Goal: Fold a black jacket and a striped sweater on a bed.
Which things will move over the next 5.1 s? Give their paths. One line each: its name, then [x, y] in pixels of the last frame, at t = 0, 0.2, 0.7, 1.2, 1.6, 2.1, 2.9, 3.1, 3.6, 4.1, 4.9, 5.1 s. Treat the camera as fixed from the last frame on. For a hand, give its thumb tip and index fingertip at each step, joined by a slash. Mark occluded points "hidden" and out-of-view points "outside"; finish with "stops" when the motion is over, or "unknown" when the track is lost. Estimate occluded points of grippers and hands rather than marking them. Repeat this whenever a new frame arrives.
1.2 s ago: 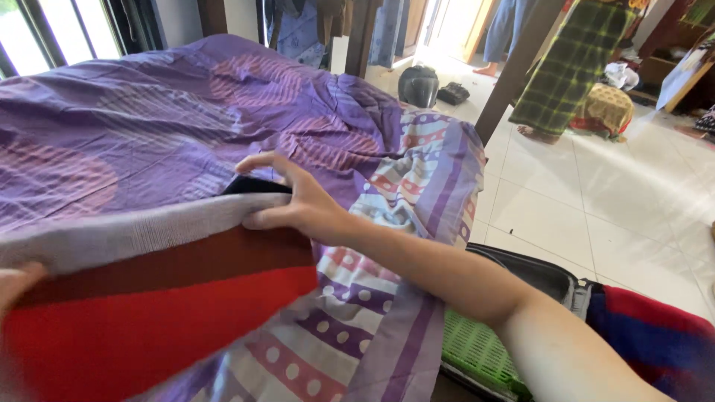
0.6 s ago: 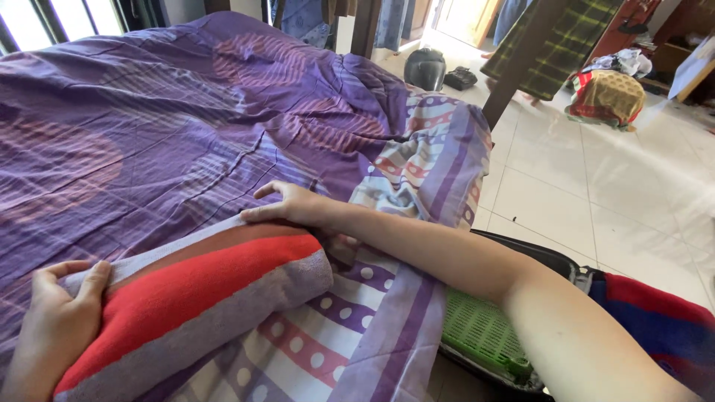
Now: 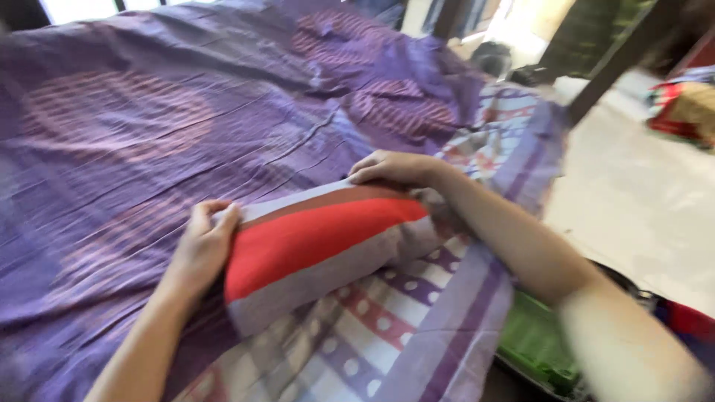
red, brown and grey striped sweater: [324, 243] [325, 245] [296, 257] [310, 249] [311, 246] [304, 247] [290, 246] [298, 250] [302, 250] [284, 200] [291, 187] [288, 178]
left hand: [234, 207]/[228, 206] [239, 207]/[233, 207] [231, 211]/[224, 207] [236, 211]/[231, 208] [235, 209]/[230, 207] [230, 211]/[226, 210] [219, 213]/[210, 203] [225, 214]/[216, 195] [220, 218]/[219, 199] [218, 192]/[202, 147] [266, 249]/[268, 233] [258, 243]/[260, 226]
right hand: [354, 178]/[349, 183] [356, 178]/[355, 185] [332, 297]/[282, 231] [370, 294]/[328, 234] [393, 241]/[368, 213] [401, 242]/[362, 215] [298, 208]/[304, 202] [323, 208]/[313, 202] [352, 200]/[330, 197] [347, 177]/[346, 132] [347, 225]/[327, 178] [331, 202]/[304, 175]

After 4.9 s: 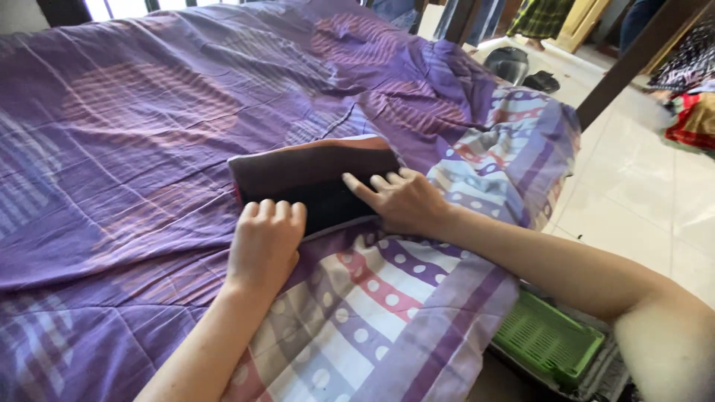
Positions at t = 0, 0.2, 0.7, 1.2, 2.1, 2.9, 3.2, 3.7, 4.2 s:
red, brown and grey striped sweater: [313, 181] [312, 173] [286, 140] [298, 213] outside hidden outside outside outside
left hand: [289, 239]/[291, 224] [281, 234]/[283, 217] [178, 171]/[182, 155] [253, 211]/[208, 206] outside unknown
right hand: [365, 220]/[347, 174] [351, 196]/[327, 170] [335, 147]/[325, 132] [302, 182]/[300, 210] outside outside outside outside outside

